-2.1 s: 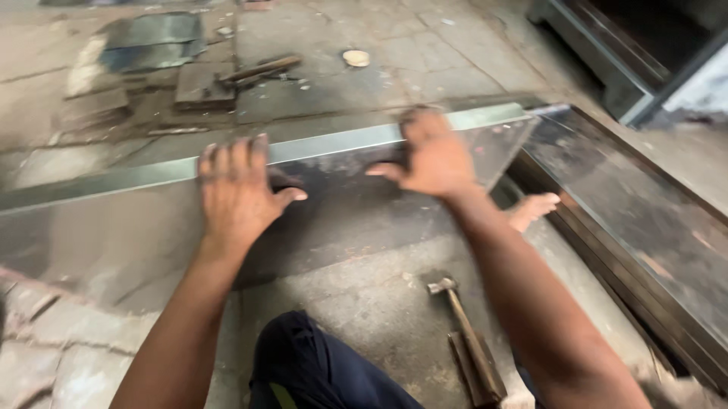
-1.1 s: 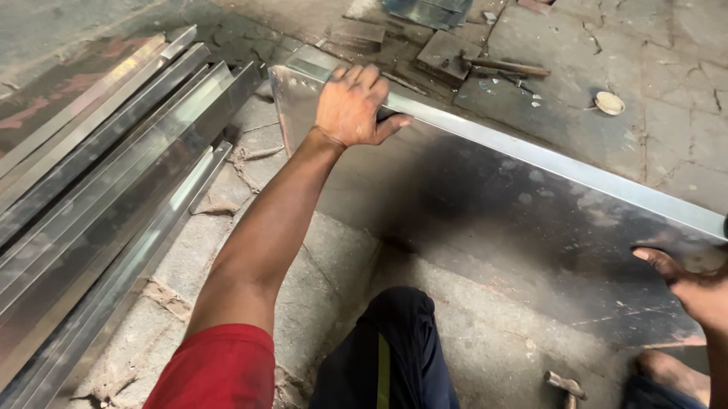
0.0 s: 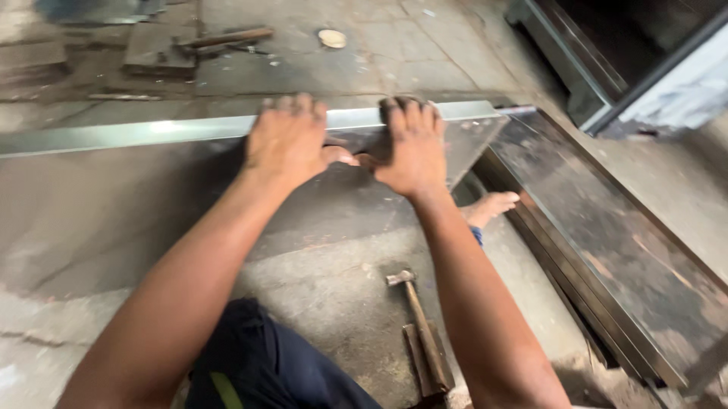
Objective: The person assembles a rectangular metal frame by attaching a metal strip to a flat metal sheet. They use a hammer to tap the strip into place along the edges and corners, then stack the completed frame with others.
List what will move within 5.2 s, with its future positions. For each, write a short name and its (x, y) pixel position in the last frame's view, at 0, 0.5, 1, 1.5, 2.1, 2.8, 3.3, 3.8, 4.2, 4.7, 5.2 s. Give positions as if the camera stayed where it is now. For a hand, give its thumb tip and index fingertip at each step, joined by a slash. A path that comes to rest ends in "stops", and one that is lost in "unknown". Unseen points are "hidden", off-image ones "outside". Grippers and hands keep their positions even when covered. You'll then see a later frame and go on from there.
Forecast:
dark sheet metal panel with shiny folded rim: (245, 193) (244, 211) (240, 218) (228, 214) (195, 211) (259, 212) (250, 208) (191, 206) (206, 195) (211, 190) (260, 183)
left hand: (349, 159)/(311, 109) (354, 173)/(306, 134) (358, 172)/(311, 135) (363, 174)/(319, 136) (373, 175)/(343, 130) (247, 134)/(211, 156) (60, 136)/(34, 172) (125, 173)/(83, 163) (80, 159)/(75, 158) (99, 152)/(69, 119) (179, 158)/(120, 122)
right hand: (361, 162)/(390, 101) (397, 91)/(419, 121) (377, 99)/(394, 124) (437, 91)/(462, 118) (359, 106)/(381, 128) (383, 108)/(393, 121) (388, 110)/(400, 130) (360, 143)/(371, 124) (390, 121)/(425, 77) (265, 169)/(289, 111) (294, 164)/(322, 112)

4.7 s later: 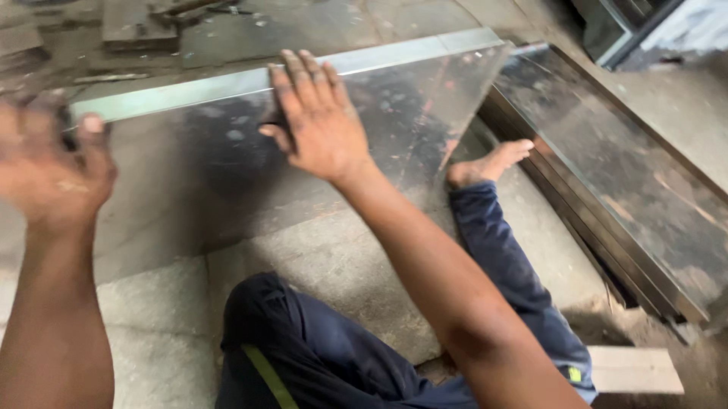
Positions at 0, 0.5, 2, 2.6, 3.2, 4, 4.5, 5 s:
dark sheet metal panel with shiny folded rim: (216, 159) (263, 146) (501, 20) (715, 151) (666, 169) (609, 135) (610, 135) hidden
left hand: (99, 135)/(60, 104) (178, 131)/(112, 100) (240, 127)/(210, 96) (383, 177)/(377, 163) (593, 135)/(583, 102) (547, 147)/(572, 132) (546, 161)/(574, 130) (278, 205)/(267, 193)
right hand: (266, 131)/(280, 64) (294, 123)/(314, 61) (522, 124)/(547, 64) (543, 117)/(520, 113) (586, 144)/(618, 151) (571, 156)/(597, 166) (569, 167)/(593, 175) (471, 180)/(480, 158)

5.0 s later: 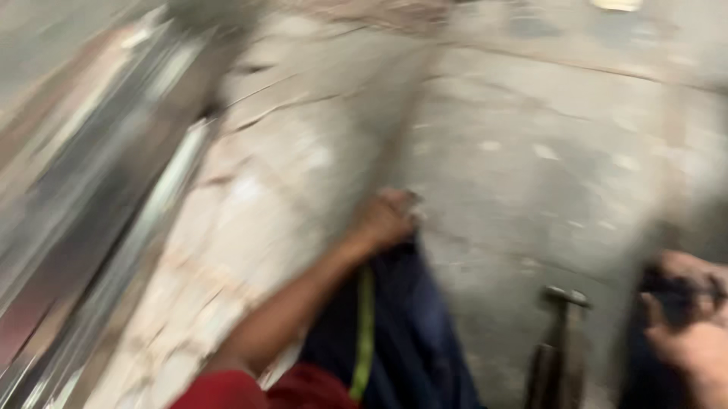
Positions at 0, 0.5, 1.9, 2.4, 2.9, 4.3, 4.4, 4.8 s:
greenish sheet metal panel with pink-marked flange: hidden (15, 224) outside outside outside (66, 227) (56, 227) (64, 226)
dark sheet metal panel with red streaks: hidden outside outside outside outside (47, 202) (36, 203) (26, 198)
left hand: (421, 219)/(418, 201) (33, 221)/(12, 230) outside unknown
right hand: (656, 323)/(689, 306) (351, 267)/(352, 246) (335, 298)/(340, 291) (333, 308)/(338, 299) (343, 309)/(345, 303) (357, 300)/(359, 292) (353, 306)/(355, 299) (343, 315)/(346, 307)

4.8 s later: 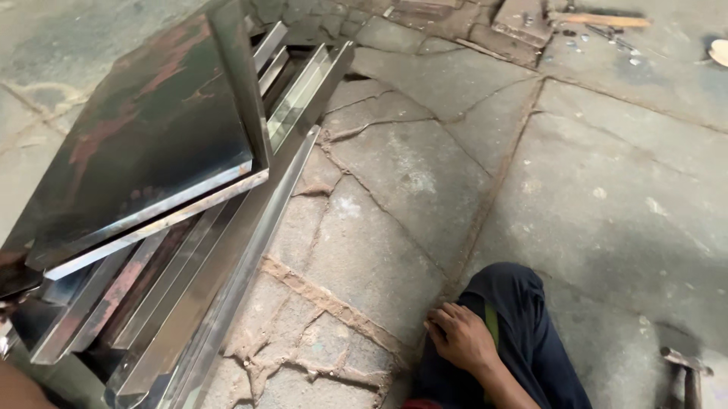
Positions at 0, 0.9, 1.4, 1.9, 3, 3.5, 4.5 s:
greenish sheet metal panel with pink-marked flange: (165, 170) (196, 173) (240, 170) (243, 186) (214, 170) (203, 182) (695, 127)
dark sheet metal panel with red streaks: (142, 136) (256, 87) (282, 108) (278, 117) (271, 104) (277, 104) hidden
left hand: (12, 234)/(32, 241) (243, 208)/(268, 233) (301, 214)/(317, 226) (105, 171)/(132, 173) (127, 184)/(148, 161) (100, 189)/(128, 159) (538, 148)/(600, 77)
right hand: (427, 326)/(430, 319) (430, 263)/(420, 261) (355, 145)/(346, 155) (341, 161)/(342, 167) (356, 136)/(337, 136) (395, 140)/(378, 136) (692, 166)/(586, 131)

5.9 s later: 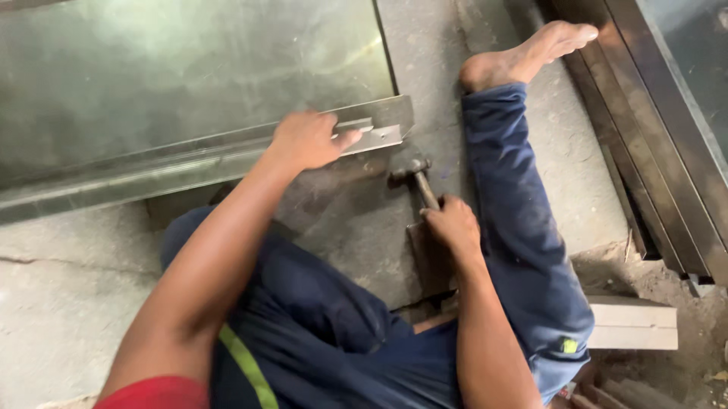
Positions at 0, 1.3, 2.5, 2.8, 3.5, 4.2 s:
greenish sheet metal panel with pink-marked flange: (182, 85) (249, 84) (227, 72) (228, 73) (233, 73) (225, 66)
ball-peen hammer with wooden handle: (425, 191) (398, 148) (392, 88) (401, 77) (403, 58) (397, 26)
left hand: (355, 135)/(323, 131) (360, 138)/(360, 71) (360, 136)/(351, 59) (366, 108)/(349, 56) (370, 106)/(344, 36) (371, 94)/(347, 34)
right hand: (425, 211)/(441, 203) (415, 168)/(397, 123) (406, 124)/(394, 73) (410, 115)/(399, 72) (409, 98)/(402, 56) (405, 69)/(398, 23)

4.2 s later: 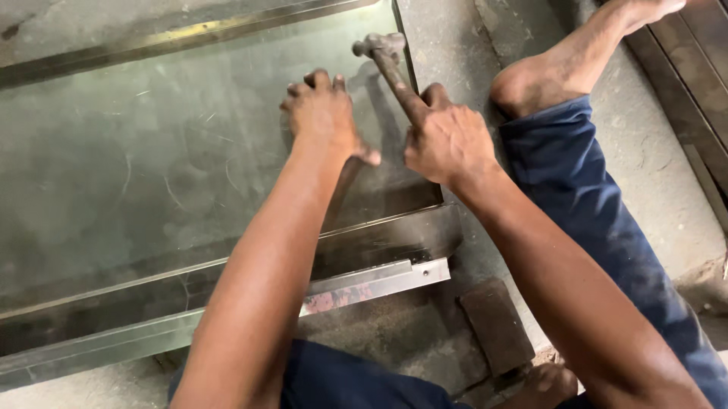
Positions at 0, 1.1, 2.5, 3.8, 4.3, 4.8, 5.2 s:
greenish sheet metal panel with pink-marked flange: (182, 170) (195, 173) (284, 236) stops
ball-peen hammer with wooden handle: (398, 84) (462, 102) (545, 257) (539, 254) stops
rusty rectangular metal block: (496, 326) (496, 326) (522, 329) (391, 243) (413, 239) (404, 235) (401, 241)
left hand: (374, 160)/(332, 85) (374, 147)/(332, 53) (525, 379)/(497, 282) (390, 227)/(353, 222) (402, 254)/(391, 208) (366, 261)/(396, 203) (356, 237)/(393, 209)
right hand: (416, 137)/(400, 79) (466, 108)/(459, 81) (546, 287)/(547, 248) (431, 272)/(432, 205) (456, 248)/(451, 211) (451, 253)/(429, 231) (457, 258)/(432, 235)

